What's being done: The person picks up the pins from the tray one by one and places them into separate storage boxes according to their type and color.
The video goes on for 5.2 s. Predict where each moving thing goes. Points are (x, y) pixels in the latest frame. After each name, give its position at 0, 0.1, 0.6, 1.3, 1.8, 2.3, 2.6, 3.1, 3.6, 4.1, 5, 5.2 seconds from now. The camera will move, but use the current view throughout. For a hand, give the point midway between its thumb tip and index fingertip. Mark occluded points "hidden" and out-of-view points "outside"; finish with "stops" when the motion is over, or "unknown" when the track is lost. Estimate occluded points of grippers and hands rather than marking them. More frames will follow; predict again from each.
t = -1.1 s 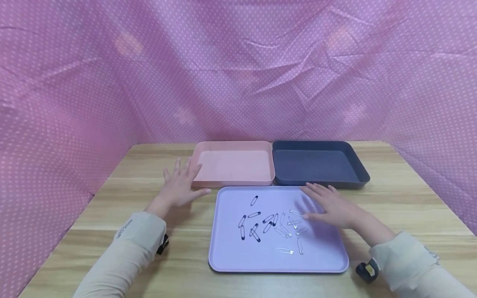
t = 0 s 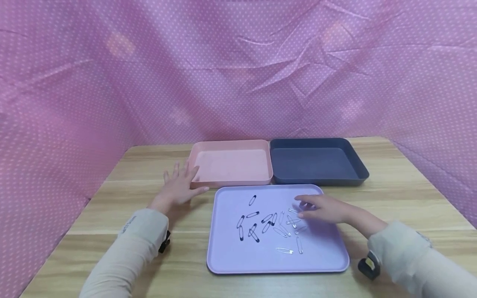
silver safety pin: (294, 211) (294, 211) (294, 211) (294, 211) (294, 211) (292, 199) (287, 191) (279, 183) (272, 175) (261, 168) (255, 162) (255, 163)
right hand: (293, 206) (292, 207) (294, 212) (294, 212) (294, 211) (296, 199) (289, 193) (280, 185) (270, 177) (260, 170) (254, 164) (254, 164)

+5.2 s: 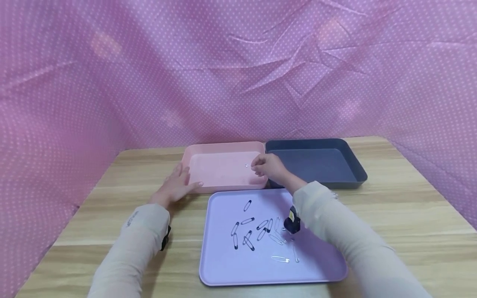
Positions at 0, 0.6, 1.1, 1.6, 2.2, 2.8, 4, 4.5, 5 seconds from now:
silver safety pin: (250, 166) (244, 167) (241, 171) (238, 174) stops
right hand: (249, 167) (243, 169) (240, 171) (236, 174) (236, 176) (236, 173) (240, 175) (248, 180) (260, 189)

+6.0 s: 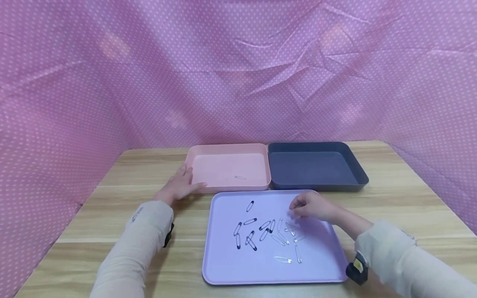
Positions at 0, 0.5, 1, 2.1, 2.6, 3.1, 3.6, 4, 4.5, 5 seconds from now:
silver safety pin: (290, 230) (290, 230) (291, 228) (288, 225) (286, 218) (286, 216) (284, 210) (278, 202) (269, 185) (259, 177)
right hand: (288, 211) (291, 222) (294, 227) (292, 222) (289, 217) (288, 214) (287, 207) (281, 199) (270, 186) (260, 176)

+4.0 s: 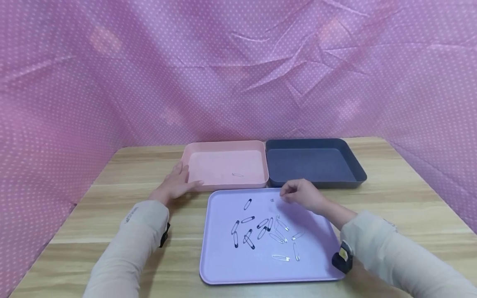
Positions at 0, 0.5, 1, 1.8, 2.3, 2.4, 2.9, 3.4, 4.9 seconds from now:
silver safety pin: (276, 199) (267, 183) (256, 175) (241, 169) (238, 169) (237, 170) stops
right hand: (279, 197) (268, 183) (258, 174) (242, 167) (239, 167) (239, 168) (237, 169) (237, 169) (250, 179)

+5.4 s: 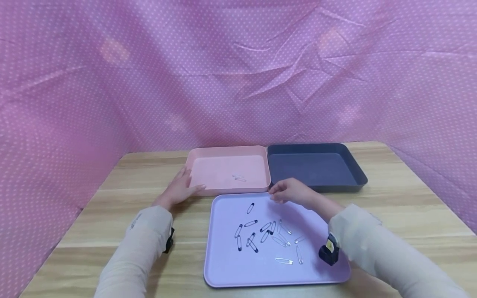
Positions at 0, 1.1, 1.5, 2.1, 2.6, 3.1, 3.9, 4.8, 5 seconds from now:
silver safety pin: (300, 239) (300, 239) (300, 239) (300, 240) (299, 235) (290, 221) (272, 198) (258, 177) (255, 176)
right hand: (267, 196) (295, 226) (298, 236) (300, 239) (300, 234) (290, 221) (273, 199) (260, 179) (257, 177)

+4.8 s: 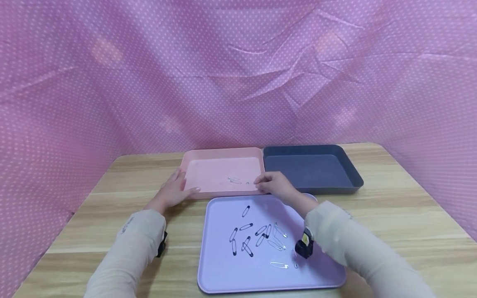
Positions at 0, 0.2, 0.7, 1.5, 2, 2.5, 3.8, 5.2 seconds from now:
silver safety pin: (251, 183) (248, 181) (242, 182) (235, 176) (237, 178) stops
right hand: (253, 185) (250, 183) (244, 183) (236, 177) (237, 178) (235, 179) (253, 183) (283, 240)

